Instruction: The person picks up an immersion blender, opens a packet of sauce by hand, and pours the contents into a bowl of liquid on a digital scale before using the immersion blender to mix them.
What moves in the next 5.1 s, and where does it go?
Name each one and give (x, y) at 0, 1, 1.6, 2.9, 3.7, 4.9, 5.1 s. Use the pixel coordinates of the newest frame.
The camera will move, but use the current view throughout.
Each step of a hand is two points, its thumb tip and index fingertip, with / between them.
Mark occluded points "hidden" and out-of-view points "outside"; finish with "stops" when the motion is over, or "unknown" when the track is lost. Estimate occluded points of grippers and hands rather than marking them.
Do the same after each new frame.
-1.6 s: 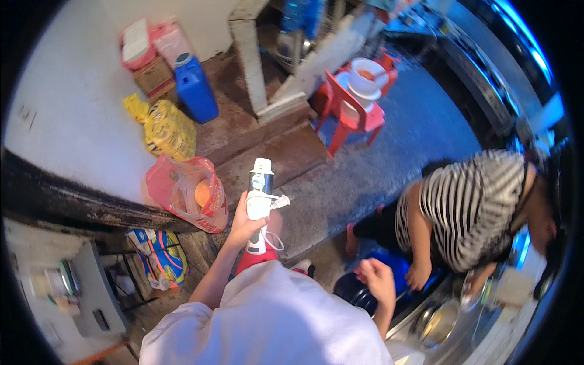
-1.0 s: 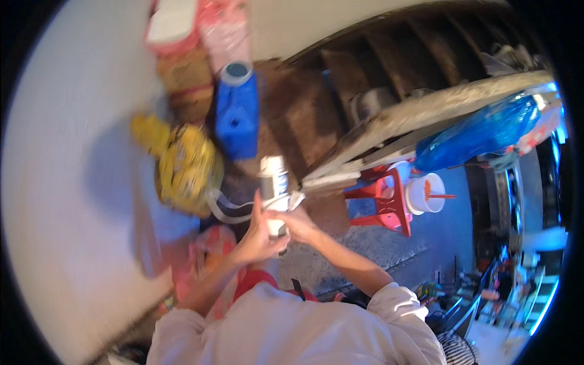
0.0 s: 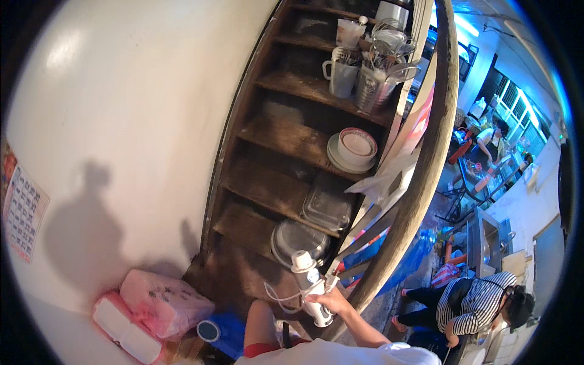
white and silver immersion blender motor body with cord: (312, 288) (430, 156) (408, 89) (410, 88) (422, 112) (202, 204) (206, 242)
steel blender shaft attachment with white collar: (360, 27) hidden (348, 9) (351, 6) (248, 25) (203, 157) (213, 187)
left hand: (267, 287)/(266, 284) (255, 65)/(254, 73) (349, 15)/(346, 16) (358, 7)/(359, 7) (247, 42)/(247, 41) (189, 170)/(208, 165) (194, 208)/(215, 209)
right hand: (308, 298)/(309, 283) (423, 170)/(431, 167) (401, 87)/(406, 93) (401, 81)/(414, 96) (413, 112)/(421, 119) (191, 208)/(214, 198) (191, 246)/(219, 243)

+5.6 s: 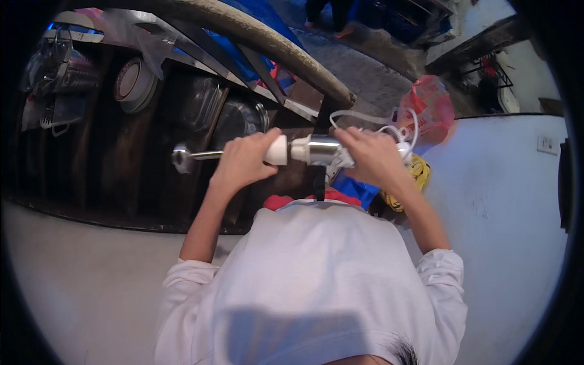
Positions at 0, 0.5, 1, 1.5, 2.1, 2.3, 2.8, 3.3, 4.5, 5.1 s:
white and silver immersion blender motor body with cord: (347, 152) (416, 149) (422, 162) (424, 173) (420, 183) (417, 183) (416, 185) (413, 187) hidden (409, 184)
steel blender shaft attachment with white collar: (230, 154) (212, 145) (226, 136) (216, 141) (210, 126) (223, 125) (257, 120) (194, 110) (204, 105) (221, 103)
left hand: (271, 164)/(276, 134) (252, 147)/(249, 127) (255, 148)/(257, 116) (256, 141)/(251, 118) (244, 132)/(241, 114) (257, 134)/(257, 110) (279, 150)/(286, 108) (234, 126)/(237, 104) (232, 118)/(236, 88) (254, 122)/(260, 85)
right hand: (353, 165)/(345, 135) (415, 159)/(423, 143) (418, 172)/(426, 157) (423, 184)/(429, 171) (419, 192)/(426, 182) (417, 192)/(424, 181) (415, 195)/(422, 183) (412, 196)/(420, 187) unknown

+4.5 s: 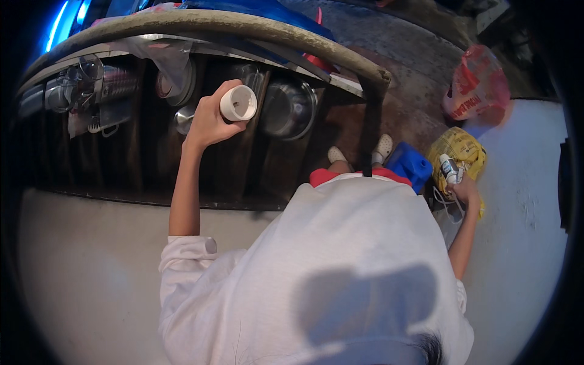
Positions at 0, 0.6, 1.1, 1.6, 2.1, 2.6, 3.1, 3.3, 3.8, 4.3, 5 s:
white and silver immersion blender motor body with cord: hidden (456, 177) (454, 178) (454, 179) (457, 179) (457, 207) (480, 204) (499, 188) (512, 180) (532, 116) (489, 38)
steel blender shaft attachment with white collar: (214, 110) (219, 113) (203, 90) (199, 93) (231, 96) (251, 108) (170, 36) hidden outside outside (353, 22)
left hand: (244, 118)/(243, 89) (255, 125)/(254, 88) (238, 98)/(239, 79) (228, 97)/(229, 85) (279, 104)/(271, 73) (286, 123)/(275, 84) (207, 15)/outside unknown

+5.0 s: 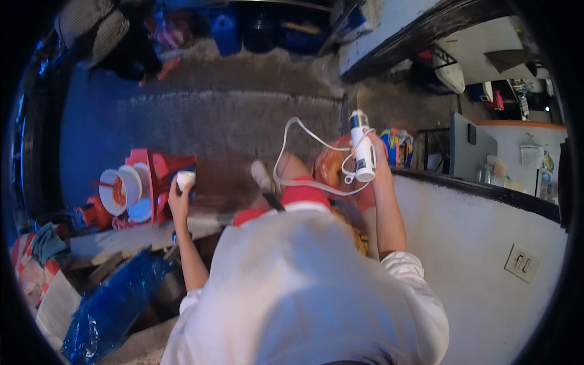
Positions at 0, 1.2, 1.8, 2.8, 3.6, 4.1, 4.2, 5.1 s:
white and silver immersion blender motor body with cord: (362, 146) (396, 145) (411, 183) (400, 138) (400, 99) (412, 104) (417, 104) (405, 89)
steel blender shaft attachment with white collar: (182, 203) (144, 130) (267, 65) (364, 76) (405, 117) (406, 132) (424, 142) (366, 97)
left hand: (188, 182)/(178, 173) (69, 249)/(100, 62) (304, 72)/(290, 56) (376, 114)/(376, 55) (406, 146)/(419, 115) (407, 168)/(416, 131) (421, 178)/(435, 135) (382, 108)/(383, 91)
right hand: (366, 128)/(353, 133) (389, 155)/(401, 125) (399, 192)/(416, 176) (391, 151)/(395, 132) (399, 109)/(397, 99) (411, 109)/(409, 98) (411, 111)/(408, 100) (395, 100)/(406, 82)

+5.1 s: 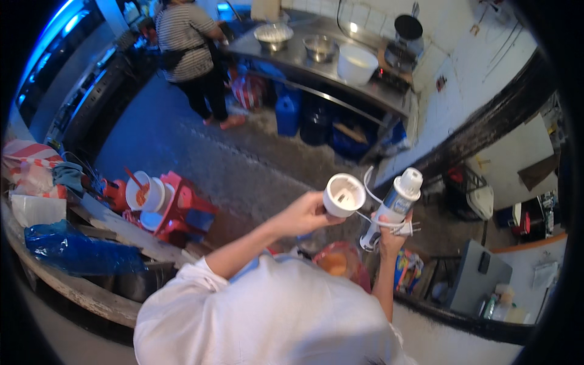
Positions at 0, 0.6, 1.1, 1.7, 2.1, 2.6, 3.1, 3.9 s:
white and silver immersion blender motor body with cord: (393, 208) (321, 162) (304, 176) (313, 183) (306, 188) (311, 197) (306, 200) (288, 187)
steel blender shaft attachment with white collar: (331, 208) (308, 200) (293, 200) (291, 200) (289, 205) (289, 212) (284, 214) (276, 204)
left hand: (342, 220)/(351, 206) (319, 209)/(331, 191) (306, 204)/(310, 183) (302, 189)/(323, 193) (293, 183)/(316, 185) (293, 194)/(317, 200) (279, 191)/(309, 198) (266, 179)/(286, 178)
right hand: (377, 218)/(399, 202) (320, 188)/(322, 153) (311, 179)/(310, 155) (320, 177)/(324, 145) (330, 188)/(322, 178) (334, 174)/(331, 186) (321, 188)/(313, 183) (283, 234)/(289, 209)

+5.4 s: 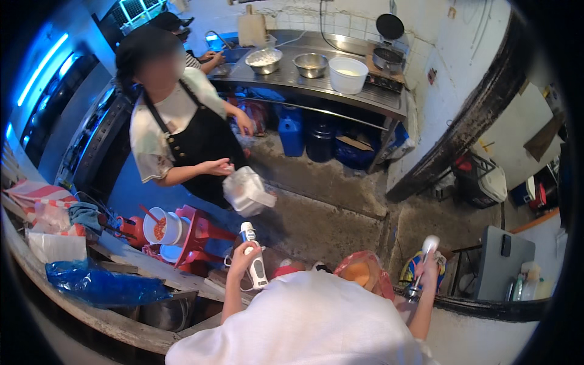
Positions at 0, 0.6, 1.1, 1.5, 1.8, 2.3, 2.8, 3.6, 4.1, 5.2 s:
white and silver immersion blender motor body with cord: (253, 255) (236, 270) (235, 277) (237, 275) (229, 274) (213, 262) (196, 240) (119, 249) (98, 240) (93, 243)
steel blender shaft attachment with white collar: (421, 269) (413, 279) (404, 291) (373, 292) (377, 286) (386, 197) (325, 147) (199, 160) (90, 186) (86, 199)
left hand: (260, 250)/(257, 249) (241, 262)/(238, 264) (243, 274)/(238, 270) (243, 271)/(237, 257) (235, 269)/(226, 256) (219, 258)/(211, 247) (203, 236)/(198, 225) (114, 246)/(110, 240) (96, 237)/(95, 231) (99, 246)/(90, 238)
right hand: (429, 251)/(419, 257) (426, 264)/(423, 265) (410, 282)/(404, 284) (369, 290)/(369, 288) (372, 283)/(376, 275) (382, 188)/(380, 177) (316, 141)/(322, 148) (190, 148)/(200, 167) (83, 183)/(91, 191) (81, 200)/(87, 204)

